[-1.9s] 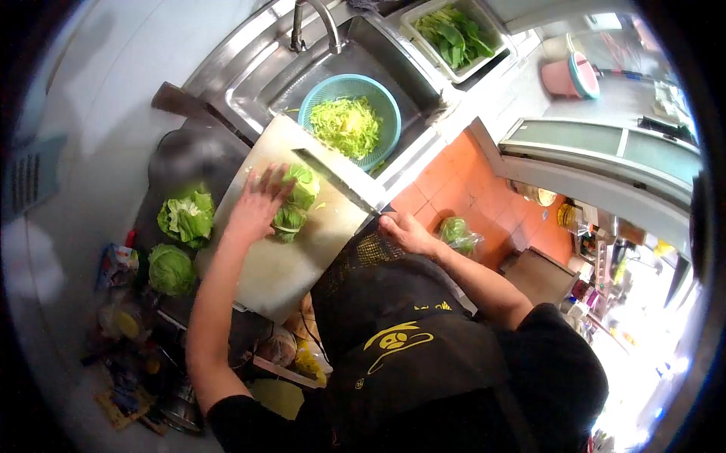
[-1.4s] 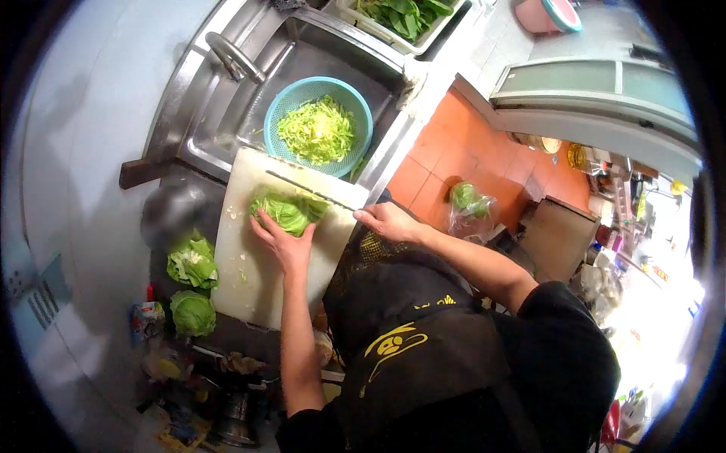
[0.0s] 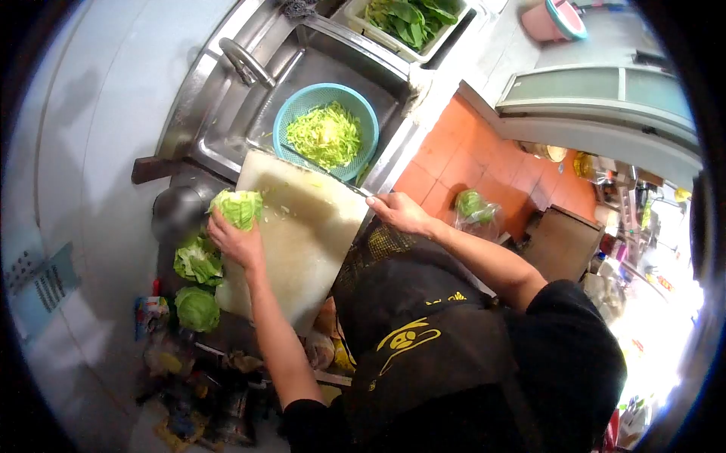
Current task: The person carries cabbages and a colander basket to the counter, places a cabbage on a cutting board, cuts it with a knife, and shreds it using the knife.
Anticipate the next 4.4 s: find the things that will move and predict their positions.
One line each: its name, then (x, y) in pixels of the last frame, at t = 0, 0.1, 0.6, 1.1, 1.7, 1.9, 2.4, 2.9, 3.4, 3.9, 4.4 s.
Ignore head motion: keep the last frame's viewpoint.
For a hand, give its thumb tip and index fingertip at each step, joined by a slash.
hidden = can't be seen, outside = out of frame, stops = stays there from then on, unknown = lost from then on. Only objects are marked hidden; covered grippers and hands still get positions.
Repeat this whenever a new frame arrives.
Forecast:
kitchen cleaver: (326, 171) (327, 173) (310, 183) (308, 190) (316, 186) (338, 184) (394, 177) (394, 198) (326, 215) (320, 202) (322, 197)
cut green cabbage: (237, 211) (242, 204) (272, 218) (288, 218) (288, 215) (293, 218) (296, 218) (302, 217) (298, 213) (296, 211) (297, 205)
left hand: (248, 215)/(215, 206) (254, 208)/(224, 200) (305, 227)/(272, 213) (315, 224)/(289, 216) (313, 223)/(268, 200) (314, 225)/(268, 202) (308, 220)/(269, 195) (297, 213)/(273, 201) (303, 209)/(276, 198) (310, 212)/(300, 205) (308, 214)/(302, 202)
right hand: (367, 199)/(380, 216) (367, 200)/(378, 216) (349, 209)/(362, 221) (347, 214)/(361, 225) (353, 210)/(365, 221) (373, 218)/(380, 230) (428, 216)/(421, 224) (426, 232)/(424, 243) (367, 241)/(378, 246) (359, 229)/(372, 236) (361, 219)/(370, 226)

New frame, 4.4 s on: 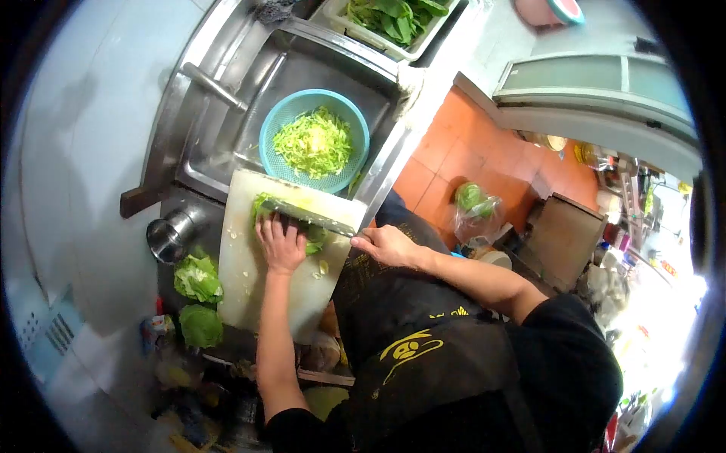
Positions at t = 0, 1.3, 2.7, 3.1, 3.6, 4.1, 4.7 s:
kitchen cleaver: (311, 217) (301, 212) (294, 204) (297, 212) (299, 217) (288, 203) (285, 199)
left hand: (299, 233)/(292, 221) (302, 223)/(290, 214) (297, 223)/(281, 212) stops
right hand: (352, 240)/(363, 243) (341, 236)/(358, 239) (333, 229)/(348, 233) (336, 233)/(354, 237) (343, 240)/(363, 244) (327, 225)/(344, 230) (324, 219)/(340, 225)

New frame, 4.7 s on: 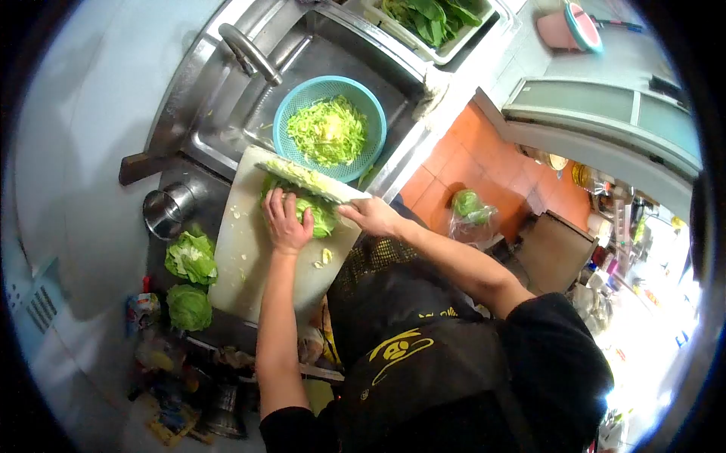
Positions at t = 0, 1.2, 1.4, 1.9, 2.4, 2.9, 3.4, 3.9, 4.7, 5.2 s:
kitchen cleaver: (299, 183) (294, 191) (308, 183) (299, 195) (313, 208) (300, 189) (317, 209) (326, 215) (324, 219) (310, 197)
right hand: (339, 209)/(352, 216) (329, 214)/(345, 220) (347, 211)/(353, 218) (337, 217)/(352, 222) (358, 234)/(372, 238) (340, 213)/(349, 217) (358, 236)/(370, 238) (372, 243)/(383, 246) (369, 248)/(378, 251) (350, 220)/(360, 224)

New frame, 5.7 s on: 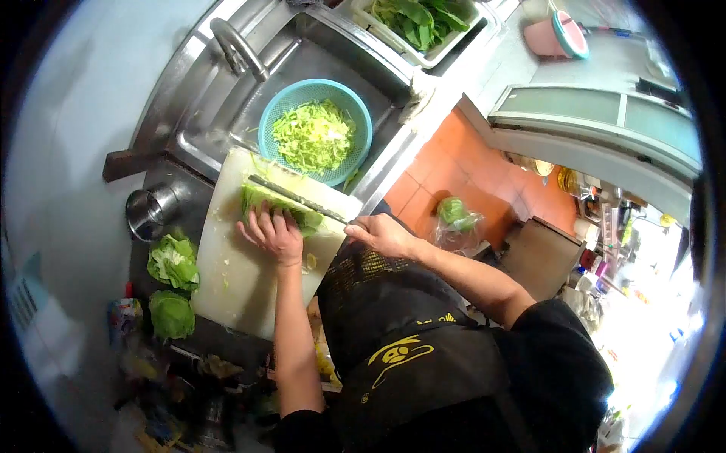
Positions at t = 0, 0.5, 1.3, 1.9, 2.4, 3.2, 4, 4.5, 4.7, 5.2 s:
kitchen cleaver: (298, 199) (281, 206) (272, 198) (274, 200) (281, 209) (275, 201) (278, 208) (299, 167) (301, 192) (281, 212)
right hand: (346, 228)/(356, 236) (324, 232)/(342, 237) (310, 224)/(330, 230) (313, 222)/(334, 229) (325, 233)/(346, 239) (316, 221)/(334, 226) (322, 227)/(343, 232) (334, 199)/(347, 221) (346, 217)/(358, 225) (328, 231)/(346, 235)

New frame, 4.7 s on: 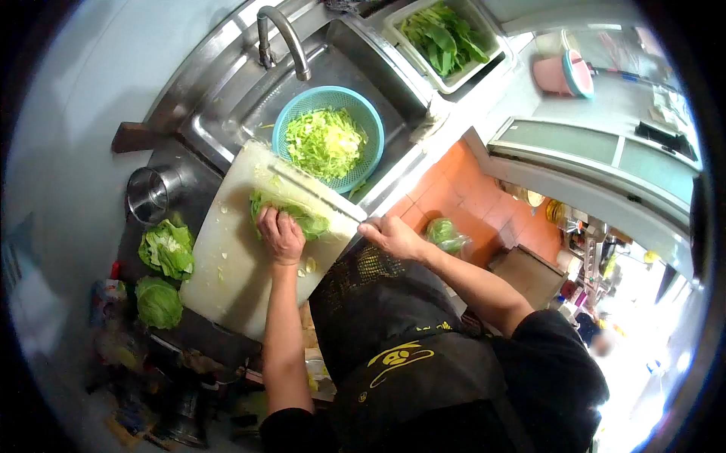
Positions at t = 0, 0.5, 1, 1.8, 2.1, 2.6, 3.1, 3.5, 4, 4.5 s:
kitchen cleaver: (316, 196) (295, 213) (297, 200) (296, 202) (296, 213) (298, 201) (283, 201) (313, 172) (306, 207) (285, 173)
left hand: (291, 216)/(284, 212) (293, 214)/(283, 208) (292, 215)/(287, 213) (293, 218)/(286, 207) (295, 215)/(287, 205) (292, 216)/(286, 209) (293, 214)/(288, 212) (290, 214)/(285, 210) (299, 220)/(283, 207) (293, 218)/(269, 207)
right hand: (359, 226)/(367, 235) (341, 237)/(354, 243) (342, 228)/(351, 235) (340, 230)/(352, 237) (341, 238)/(356, 245) (343, 227)/(356, 236) (320, 222)/(337, 227) (352, 207)/(363, 223) (352, 238)/(365, 244) (311, 226)/(330, 214)

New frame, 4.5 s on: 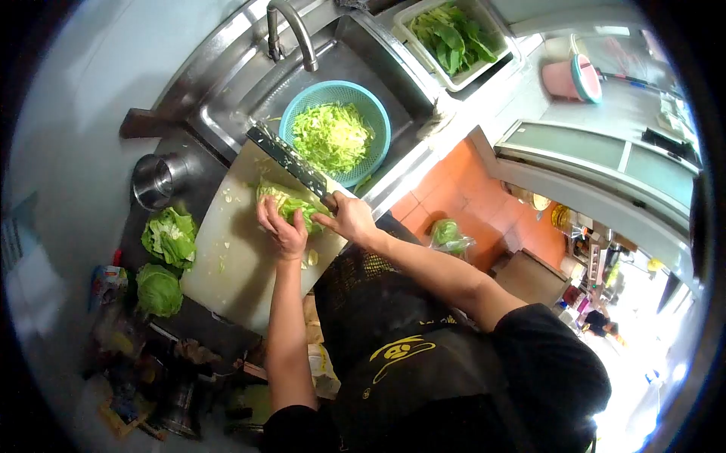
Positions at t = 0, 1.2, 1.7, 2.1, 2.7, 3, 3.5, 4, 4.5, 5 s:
kitchen cleaver: (290, 164) (311, 208) (297, 191) (308, 207) (292, 195) (303, 187) (298, 202) (315, 173) (302, 203) (306, 205)
left hand: (297, 209)/(273, 196) (287, 195)/(277, 191) (283, 196)/(279, 198) (291, 195)/(275, 187) (286, 200)/(276, 196) (285, 195)/(272, 192) (300, 194)/(272, 190) (282, 200)/(281, 202) (301, 196)/(273, 192) (301, 197)/(274, 192)
right hand: (315, 217)/(334, 206) (358, 239)/(368, 247) (332, 216)/(342, 228) (355, 241)/(368, 250) (329, 223)/(344, 230) (343, 221)/(354, 231) (337, 230)/(353, 240) (352, 207)/(365, 223) (340, 230)/(354, 239) (354, 235)/(364, 241)

